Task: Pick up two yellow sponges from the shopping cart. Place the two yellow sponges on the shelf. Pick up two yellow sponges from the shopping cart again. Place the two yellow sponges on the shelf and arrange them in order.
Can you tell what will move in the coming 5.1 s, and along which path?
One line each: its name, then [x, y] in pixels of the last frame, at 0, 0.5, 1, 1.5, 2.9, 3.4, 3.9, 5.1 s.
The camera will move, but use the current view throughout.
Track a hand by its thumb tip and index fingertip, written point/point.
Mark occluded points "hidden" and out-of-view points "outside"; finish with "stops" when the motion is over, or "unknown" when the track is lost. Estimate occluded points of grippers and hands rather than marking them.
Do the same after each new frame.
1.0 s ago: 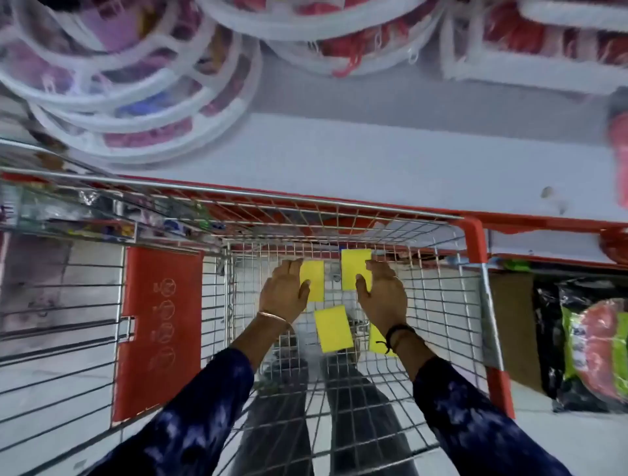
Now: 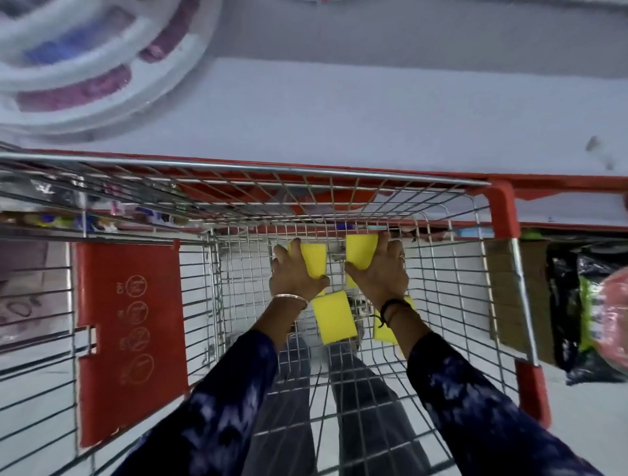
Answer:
yellow sponge: [312, 267] [303, 256] hidden hidden hidden hidden hidden hidden
yellow sponge: [361, 259] [396, 244] hidden hidden hidden hidden hidden hidden
yellow sponge: [335, 317] [335, 317] [335, 317] [335, 317] [335, 317] [335, 317] [339, 314] [489, 92]
yellow sponge: [391, 320] [391, 320] [391, 320] [391, 320] [391, 320] [391, 320] [388, 315] outside
left hand: [328, 282]/[297, 245] [340, 275]/[268, 215] unknown
right hand: [345, 264]/[384, 232] [368, 250]/[436, 197] unknown

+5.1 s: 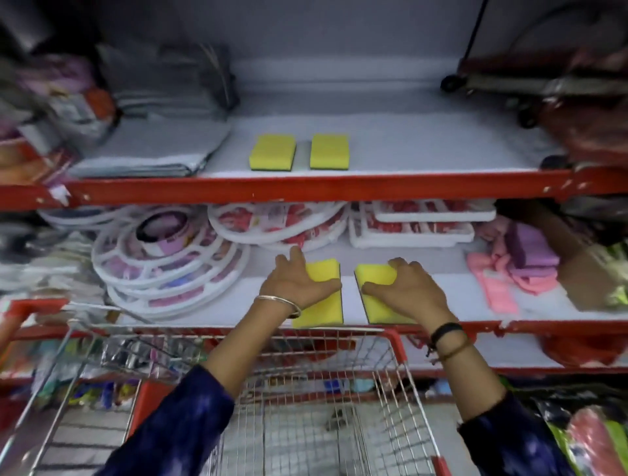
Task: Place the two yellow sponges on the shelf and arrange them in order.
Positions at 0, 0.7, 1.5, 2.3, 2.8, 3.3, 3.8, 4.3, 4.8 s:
yellow sponge: [273, 152] [273, 152] [273, 152] [273, 152] [273, 152] [275, 154] [297, 162] [296, 161] [302, 162]
yellow sponge: [318, 293] [368, 145] [383, 159] [382, 162] [376, 164] [376, 164] hidden hidden hidden
yellow sponge: [384, 293] [423, 138] [427, 153] [422, 158] stops
left hand: [340, 280]/[298, 251] [402, 127]/[355, 100] [404, 139]/[373, 131] [379, 164]/[377, 151] [348, 132]/[354, 122] [274, 152]/[277, 137] [290, 164]/[294, 149] [286, 163]/[292, 150] [295, 165]/[299, 152]
right hand: [361, 282]/[389, 258] [397, 125]/[436, 116] [408, 139]/[437, 136] [417, 159]/[421, 148] [412, 149]/[418, 139] [335, 149]/[336, 138] [344, 165]/[344, 152] [339, 157]/[340, 147] [342, 164]/[344, 153]

